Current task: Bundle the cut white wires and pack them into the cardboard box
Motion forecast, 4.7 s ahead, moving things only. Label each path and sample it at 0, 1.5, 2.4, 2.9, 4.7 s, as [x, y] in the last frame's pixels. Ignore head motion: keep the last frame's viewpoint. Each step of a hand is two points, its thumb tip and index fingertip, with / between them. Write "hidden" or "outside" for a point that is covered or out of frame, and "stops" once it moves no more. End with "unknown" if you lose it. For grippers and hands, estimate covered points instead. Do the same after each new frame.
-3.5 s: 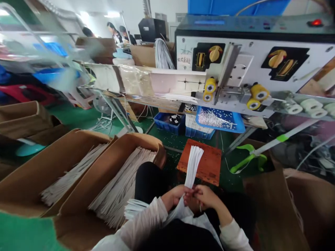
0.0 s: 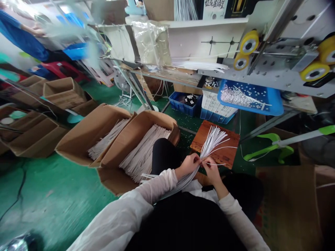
thick bundle of white wires: [197, 167] [198, 166] [197, 167] [190, 170] [128, 154]
left hand: [200, 161]/[200, 162] [203, 160]/[204, 160] [207, 164]/[204, 164] [193, 181]/[192, 172] [165, 133]/[165, 128]
right hand: [203, 161]/[204, 165] [207, 161]/[205, 161] [207, 162]/[209, 162] [202, 144]/[206, 147] [228, 147]/[229, 149]

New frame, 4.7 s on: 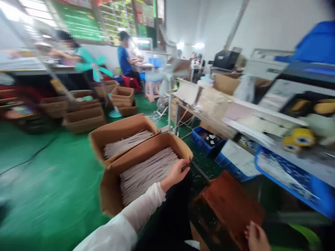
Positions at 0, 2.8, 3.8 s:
bunch of cut white wires: hidden [310, 176] [212, 171]
left hand: [188, 167]/[189, 163] outside [234, 151]/[227, 172]
right hand: [251, 221]/[251, 225] [250, 204]/[241, 204] [253, 216]/[249, 215]

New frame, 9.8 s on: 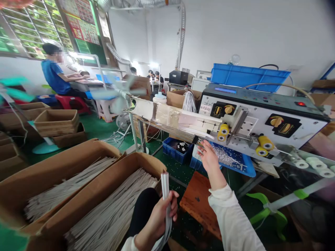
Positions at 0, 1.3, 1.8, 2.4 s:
bunch of cut white wires: [167, 213] [161, 215] [187, 229] [192, 231]
small bunch of cut white wires: [191, 131] [182, 171] [197, 223] [200, 228]
left hand: [172, 191]/[177, 197] [171, 189]/[177, 194] [197, 200]/[208, 209] [201, 209]/[210, 216]
right hand: [204, 143]/[204, 140] [194, 183]/[187, 183] [200, 187]/[197, 188] [200, 196]/[197, 182]

